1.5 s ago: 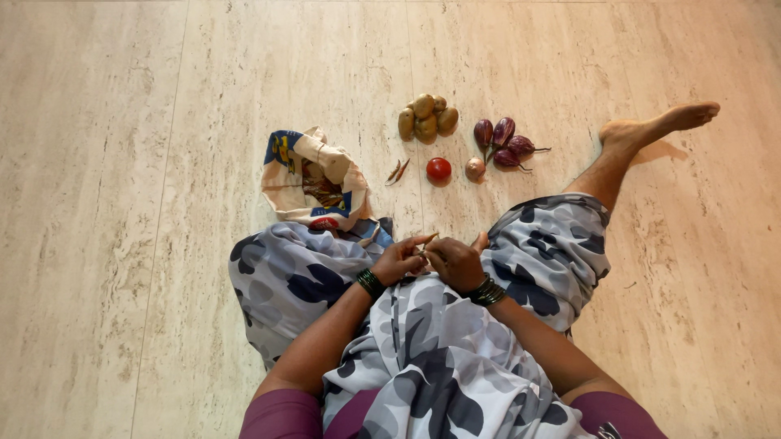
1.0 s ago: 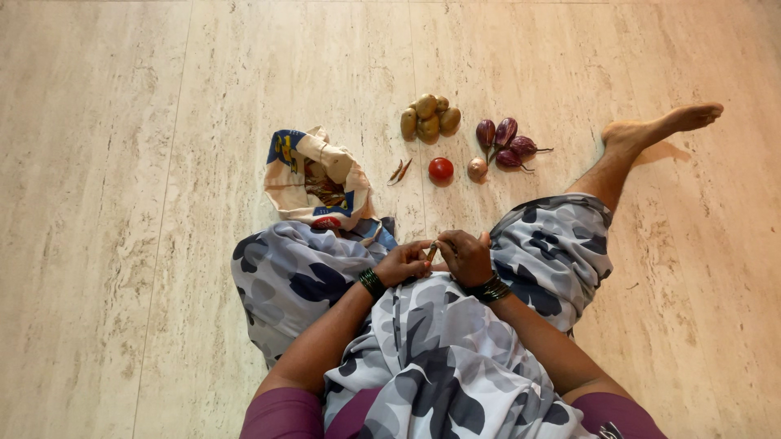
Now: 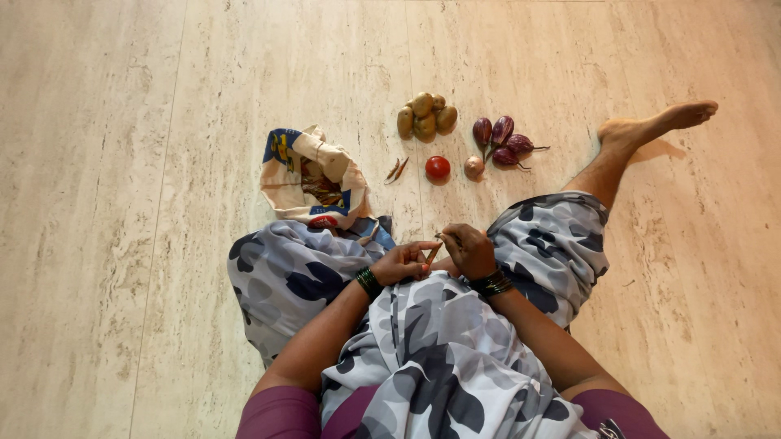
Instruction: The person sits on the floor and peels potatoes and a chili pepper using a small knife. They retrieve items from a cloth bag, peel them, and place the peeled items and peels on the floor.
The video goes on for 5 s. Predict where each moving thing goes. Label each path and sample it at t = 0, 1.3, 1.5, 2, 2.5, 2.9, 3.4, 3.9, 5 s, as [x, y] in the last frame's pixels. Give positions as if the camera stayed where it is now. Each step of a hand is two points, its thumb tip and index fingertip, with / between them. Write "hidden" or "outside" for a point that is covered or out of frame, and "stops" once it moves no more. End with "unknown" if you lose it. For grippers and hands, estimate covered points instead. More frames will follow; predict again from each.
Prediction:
small reddish-brown chili pepper: [432, 254] [422, 242] [427, 248] [404, 187] [390, 148] [390, 156] stops
left hand: [426, 269]/[439, 246] [420, 256]/[426, 237] [424, 260]/[433, 242] [407, 196]/[403, 186] [393, 153]/[388, 146] [284, 139]/[287, 145] [331, 181]/[329, 175] [325, 174]/[322, 165] [385, 202]/[389, 196]
right hand: [442, 235]/[447, 232] [432, 249]/[436, 247] [435, 242]/[437, 240] [469, 225]/[472, 220] [485, 222]/[489, 219] [485, 222]/[487, 220] [487, 222]/[490, 220] [488, 222]/[490, 220] [467, 227]/[470, 220]

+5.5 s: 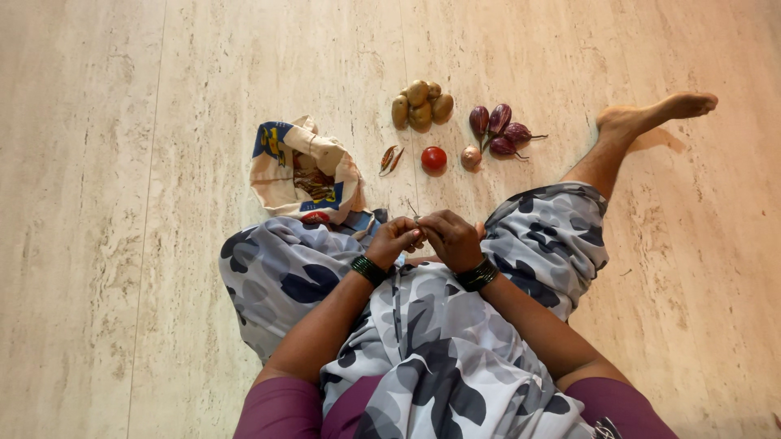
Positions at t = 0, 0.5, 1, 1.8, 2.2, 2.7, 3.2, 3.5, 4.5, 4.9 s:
right hand: [423, 228]/[423, 219] [423, 245]/[417, 236] [425, 239]/[419, 228] [427, 242]/[420, 231] [432, 237]/[427, 225] [424, 244]/[417, 234] [433, 234]/[429, 223] [426, 242]/[420, 230] [424, 250]/[417, 240] [432, 240]/[428, 229]

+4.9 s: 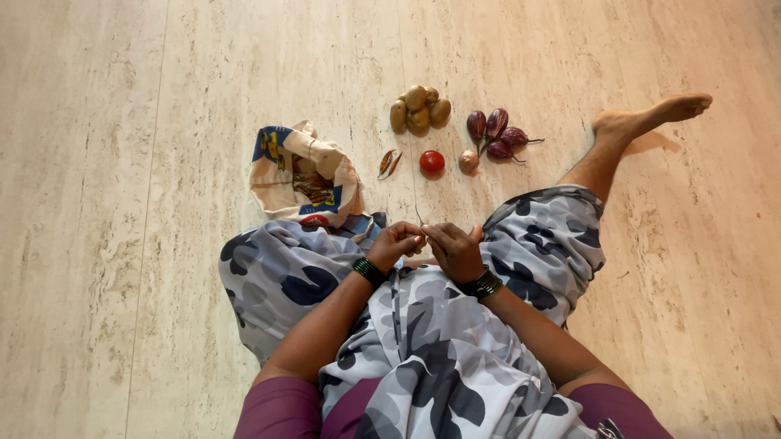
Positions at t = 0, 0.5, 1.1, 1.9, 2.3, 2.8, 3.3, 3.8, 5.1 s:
right hand: [432, 241]/[427, 229] [428, 245]/[422, 233] [423, 255]/[414, 245] [421, 258]/[411, 250] [429, 247]/[424, 234] [431, 247]/[427, 234] [423, 257]/[419, 242] [429, 256]/[433, 254] [447, 234]/[443, 226]

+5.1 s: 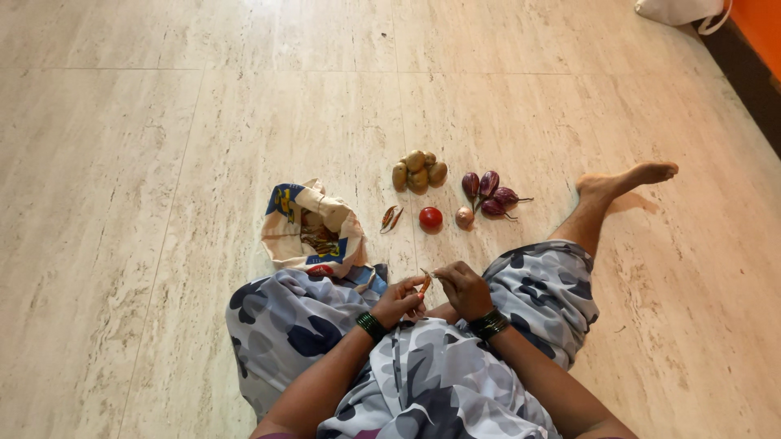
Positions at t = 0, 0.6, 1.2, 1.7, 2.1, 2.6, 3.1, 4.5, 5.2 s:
orange-red chili pepper: [423, 288] [425, 288] [421, 290] [418, 294] [425, 290] [425, 292] [419, 295] [392, 207] [392, 207]
left hand: [419, 295]/[426, 280] [419, 293]/[430, 280] [416, 294]/[428, 280] [416, 294]/[426, 280] [420, 298]/[428, 281] [420, 299]/[430, 285] [418, 297]/[428, 289] [313, 220]/[308, 222] [328, 232]/[329, 226]
right hand: [440, 278]/[437, 271] [439, 278]/[432, 273] [433, 285]/[429, 280] [425, 290]/[421, 285] [442, 276]/[437, 268] [435, 280]/[431, 274] [432, 286]/[427, 281] [482, 273]/[481, 265] [478, 278]/[477, 270]

